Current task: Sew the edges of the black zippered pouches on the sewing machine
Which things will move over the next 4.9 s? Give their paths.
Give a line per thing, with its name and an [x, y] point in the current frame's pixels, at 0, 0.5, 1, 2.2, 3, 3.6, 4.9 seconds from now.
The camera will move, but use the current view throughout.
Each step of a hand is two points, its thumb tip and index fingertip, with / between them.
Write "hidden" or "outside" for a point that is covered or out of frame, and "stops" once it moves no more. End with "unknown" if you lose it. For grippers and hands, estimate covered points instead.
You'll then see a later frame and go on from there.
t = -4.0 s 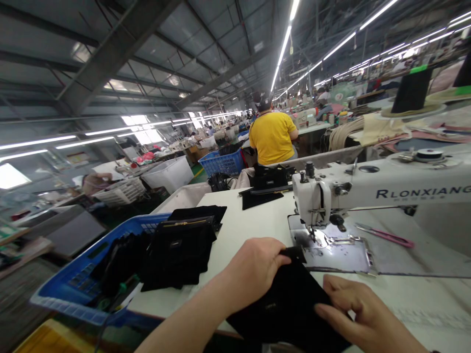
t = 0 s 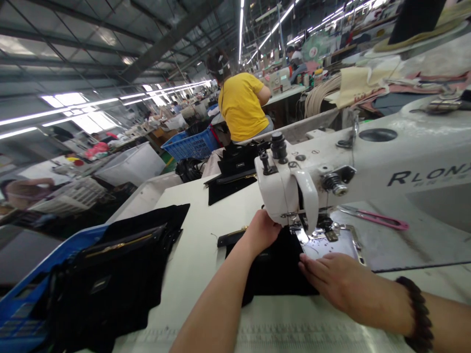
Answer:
black zippered pouch: [272, 263] [271, 261] [271, 263] [252, 241] [255, 244] [257, 243] [257, 239]
right hand: [326, 283]/[297, 270] [326, 284]/[295, 271] [327, 288]/[295, 273] [311, 255]/[297, 251] [308, 272]/[315, 281] [311, 280]/[313, 284] [313, 283]/[306, 269]

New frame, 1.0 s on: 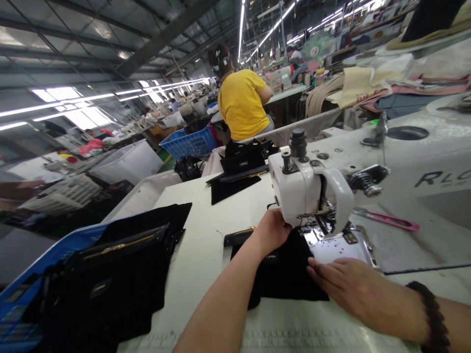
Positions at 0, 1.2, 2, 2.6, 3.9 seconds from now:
black zippered pouch: [280, 265] [259, 242] [263, 245] [265, 244] [264, 240]
left hand: [291, 225]/[304, 222] [303, 251]/[298, 239] [308, 266]/[316, 266] [309, 266]/[313, 266] [302, 270]/[310, 262]
right hand: [338, 290]/[304, 274] [322, 256]/[306, 252] [320, 274]/[326, 283] [322, 282]/[323, 286] [324, 285]/[316, 270]

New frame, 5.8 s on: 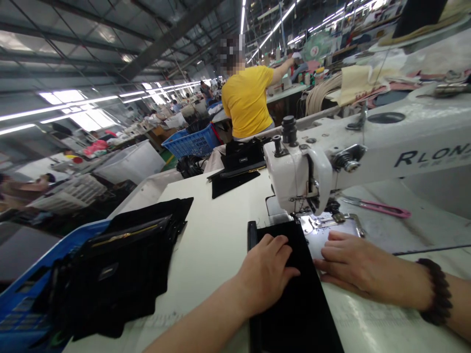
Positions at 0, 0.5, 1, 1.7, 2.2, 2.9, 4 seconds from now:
black zippered pouch: [288, 292] [285, 288] [287, 289] [287, 285] [286, 288] [287, 279] [276, 228]
left hand: [301, 273]/[293, 254] [300, 276]/[301, 251] [306, 281]/[301, 250] outside/[334, 349] outside/[330, 346] outside [304, 271]/[307, 262]
right hand: [320, 271]/[315, 271] [316, 286]/[323, 289] [319, 292]/[326, 298] outside outside outside [328, 274]/[321, 281]

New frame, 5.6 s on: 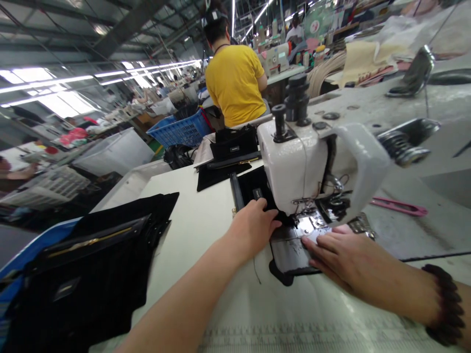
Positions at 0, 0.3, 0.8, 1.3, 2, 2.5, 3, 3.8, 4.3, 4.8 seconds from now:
black zippered pouch: [256, 194] [262, 264] [257, 268] [259, 263] [262, 267] [262, 263] [256, 240] [254, 235] [253, 229] [250, 220]
left hand: [282, 224]/[278, 223] [296, 291]/[293, 280] [302, 275]/[300, 245] [309, 269]/[300, 240] [319, 307]/[314, 269] [319, 307]/[316, 273] [307, 269]/[305, 245] [301, 268]/[303, 246] [296, 256]/[299, 234] [291, 241]/[294, 229]
right hand: [314, 256]/[302, 246] [320, 265]/[317, 267] [324, 279]/[315, 285] [327, 268]/[317, 275] unknown

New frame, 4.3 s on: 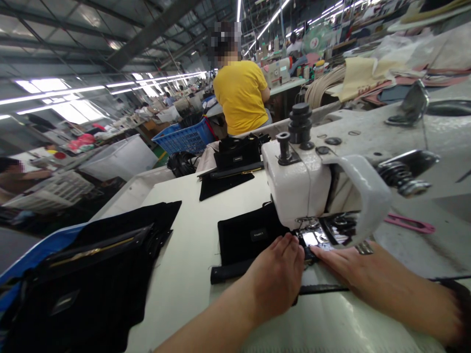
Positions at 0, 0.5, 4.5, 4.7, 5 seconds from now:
black zippered pouch: [256, 241] [253, 232] hidden hidden hidden
black zippered pouch: [74, 301] [74, 301] outside hidden hidden
left hand: [301, 272]/[303, 248] [295, 255]/[298, 242] outside outside outside

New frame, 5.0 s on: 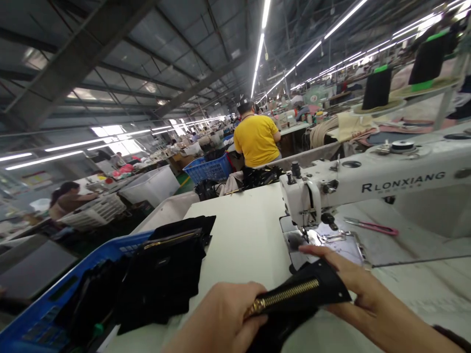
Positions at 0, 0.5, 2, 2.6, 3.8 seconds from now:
black zippered pouch: [291, 314] [287, 314] [278, 311] [270, 293] [283, 285]
left hand: [256, 314]/[262, 317] [288, 280]/[285, 273] [280, 258]/[273, 265] [280, 244]/[278, 251] [296, 244]/[297, 250]
right hand: [315, 298]/[307, 301] [308, 291]/[328, 306] [316, 300]/[341, 320] [297, 295]/[322, 320] [328, 270]/[315, 277]

